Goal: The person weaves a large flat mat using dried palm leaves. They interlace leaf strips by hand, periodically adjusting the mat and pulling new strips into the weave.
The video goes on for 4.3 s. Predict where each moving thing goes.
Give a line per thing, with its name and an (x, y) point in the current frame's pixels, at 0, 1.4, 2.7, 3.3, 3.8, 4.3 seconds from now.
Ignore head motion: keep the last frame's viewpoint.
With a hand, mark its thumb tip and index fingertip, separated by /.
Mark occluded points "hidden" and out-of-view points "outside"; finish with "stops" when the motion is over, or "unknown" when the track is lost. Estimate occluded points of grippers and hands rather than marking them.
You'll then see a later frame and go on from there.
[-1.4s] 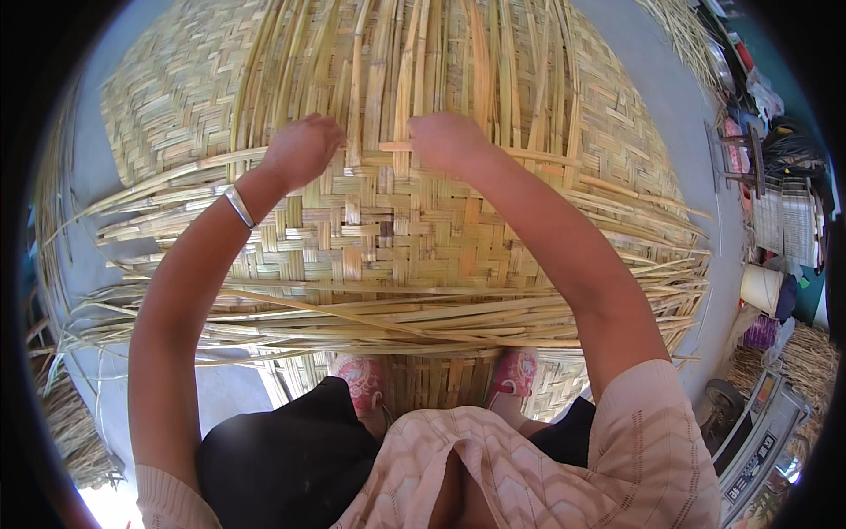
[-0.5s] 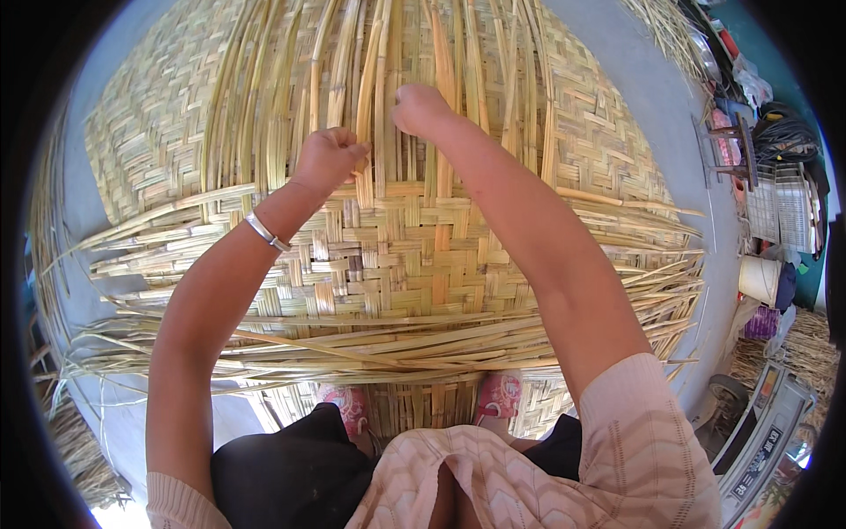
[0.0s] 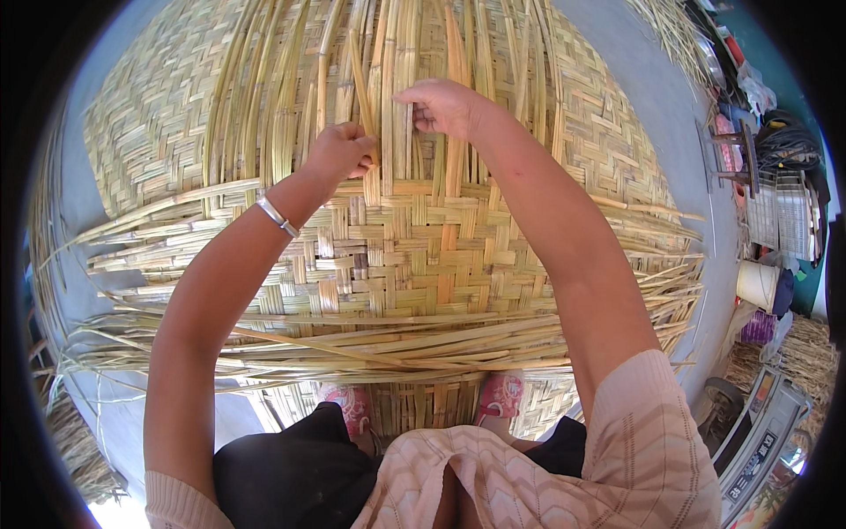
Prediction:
left hand: (377, 142)/(375, 146) (447, 159)/(439, 156) (461, 136)/(462, 148) (462, 141)/(464, 148) (466, 145)/(467, 152) (459, 162)/(445, 142)
right hand: (392, 96)/(398, 101) (487, 135)/(479, 135) (489, 112)/(483, 110) (477, 118)/(481, 112) (502, 109)/(495, 107) (524, 160)/(524, 161)

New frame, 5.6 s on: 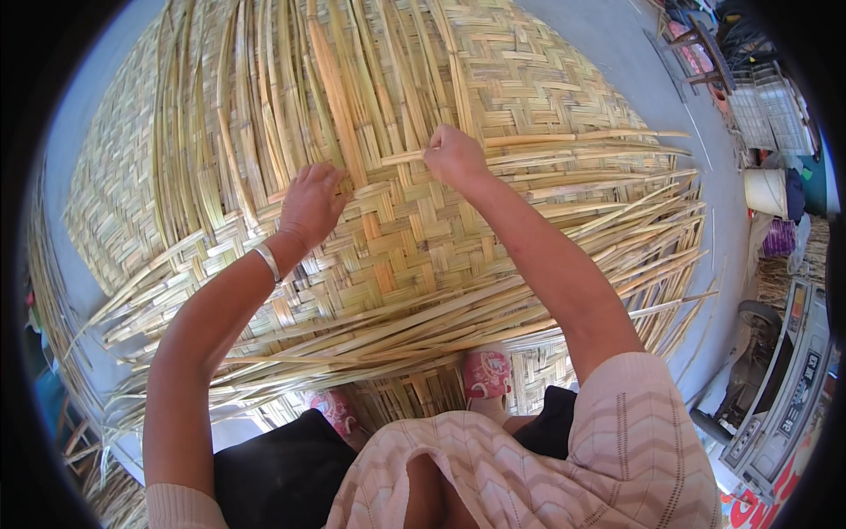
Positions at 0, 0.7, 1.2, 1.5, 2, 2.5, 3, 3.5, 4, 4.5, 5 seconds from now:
golden palm leaf strip: (522, 139) (543, 139) (542, 137) (540, 137) (540, 136) (543, 137) (523, 139) (511, 145) stops
greenish palm leaf strip: hidden hidden hidden hidden hidden hidden hidden (157, 262) (129, 279) (119, 190) (148, 175)
left hand: (345, 196)/(342, 171) (415, 160)/(412, 156) (404, 141)/(394, 147) (395, 139)/(390, 146) (402, 148)/(399, 148) (399, 153)/(401, 150) (392, 180)/(400, 163) (252, 224)/(251, 213) (153, 255)/(159, 255) (136, 208)/(150, 200) (175, 198)/(177, 196)
right hand: (427, 148)/(437, 148) (434, 153)/(435, 152) (405, 102)/(417, 103) (407, 109)/(419, 105) (397, 113)/(404, 110) (426, 138)/(429, 126) (434, 179)/(425, 148) (438, 173)/(415, 148) (260, 212)/(254, 202) (198, 244)/(208, 237) (196, 220)/(207, 221)

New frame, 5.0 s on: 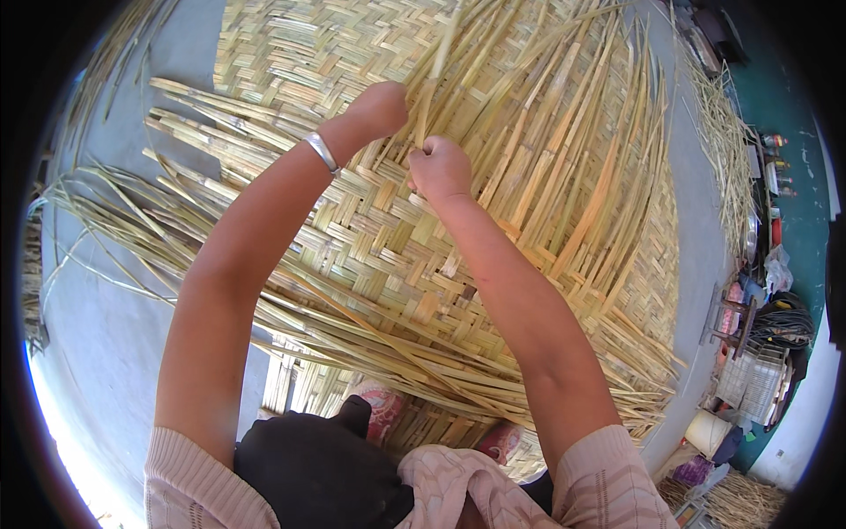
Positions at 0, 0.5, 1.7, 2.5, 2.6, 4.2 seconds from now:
greenish palm leaf strip: (426, 63) (407, 79) (319, 100) (289, 113) (292, 116) hidden
left hand: (403, 105)/(398, 102) (409, 132)/(395, 128) (348, 137)/(359, 126) (366, 173)/(355, 132) (386, 185)/(379, 142) (495, 282)/(503, 271)
right hand: (412, 150)/(418, 162) (420, 150)/(419, 164) (418, 196)/(407, 173) (570, 354)/(558, 337) (588, 366)/(579, 350) (522, 479)/(521, 480)

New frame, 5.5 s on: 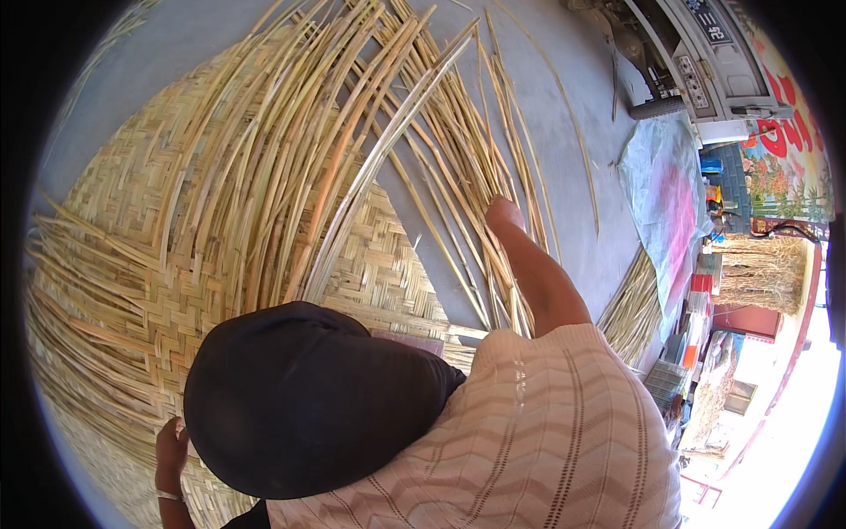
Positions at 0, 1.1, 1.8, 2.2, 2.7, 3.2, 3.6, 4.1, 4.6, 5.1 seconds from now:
long pale palm leaf strip: hidden hidden hidden (517, 194) (591, 236) (140, 253) (66, 412) (111, 425) (141, 386) (85, 375)
left hand: (185, 432)/(181, 421) (186, 435)/(179, 424) (183, 437)/(184, 432) (186, 439)/(182, 429) (184, 430)/(176, 418) (76, 394)/(104, 339) unknown
right hand: (493, 202)/(496, 204) (488, 196)/(490, 202) (499, 206)/(508, 205) (508, 198)/(512, 205) (609, 149)/(604, 156) (154, 268)/(177, 271) (171, 400)/(176, 382) (260, 324)/(264, 315) (240, 85)/(249, 82) unknown

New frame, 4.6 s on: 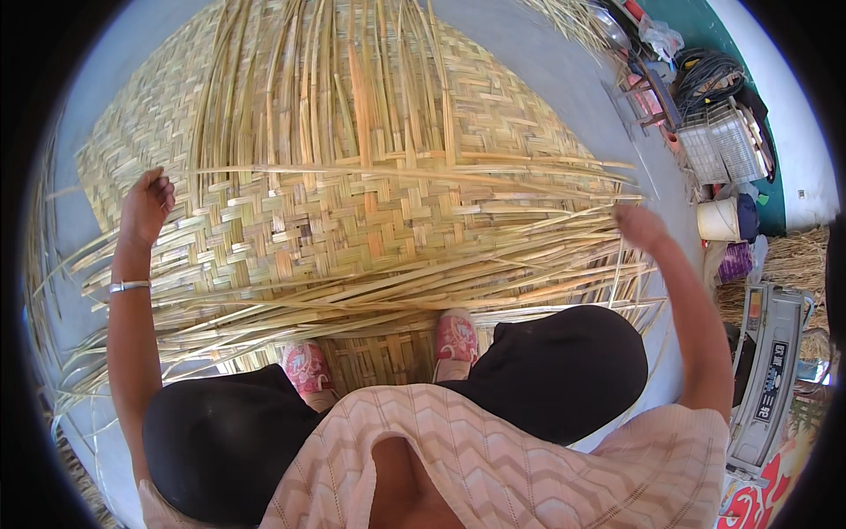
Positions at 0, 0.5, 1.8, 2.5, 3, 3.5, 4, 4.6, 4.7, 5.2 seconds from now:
long pale palm leaf strip: (383, 172) (366, 79) (250, 232) (258, 248) (261, 258) (271, 263) (259, 238) (257, 169) (254, 102) (415, 127)
left hand: (153, 170)/(162, 169) (149, 232)/(153, 230) (237, 227)/(241, 233) (248, 245)/(252, 245) (249, 256)/(253, 251) (254, 258)/(260, 254) (207, 233)/(214, 234) (157, 211)/(164, 209) (170, 191)/(180, 190) (244, 150)/(240, 152)
right hand: (622, 218)/(619, 219) (617, 45)/(612, 38) (295, 238)/(293, 233) (298, 252)/(299, 248) (293, 269)/(300, 263) (295, 267)/(304, 258) (325, 241)/(336, 246) (401, 154)/(406, 152) (420, 134)/(423, 133) (399, 160)/(396, 164)

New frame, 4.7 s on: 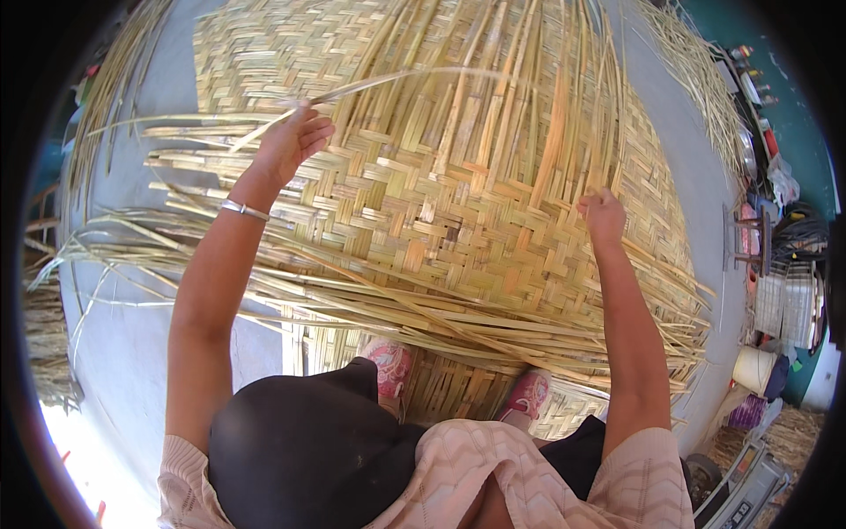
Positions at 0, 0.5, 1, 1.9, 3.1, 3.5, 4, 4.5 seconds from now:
long pale palm leaf strip: (456, 70) (586, 185) (562, 179) (562, 170) (497, 136) (501, 133) (498, 133) (504, 127)
left hand: (313, 109)/(322, 114) (409, 109)/(403, 108) (403, 112)/(390, 113) (404, 111)/(410, 99) (430, 110)/(421, 105) (436, 116)/(430, 106) (432, 120)/(429, 112) (431, 50)/(454, 68)
right hand: (589, 194)/(589, 194) (559, 208)/(552, 208) (542, 207)/(534, 210) (540, 209)/(534, 216) (491, 121)/(492, 124) (492, 113)/(491, 111) (489, 113)/(487, 112) (495, 112)/(494, 114)

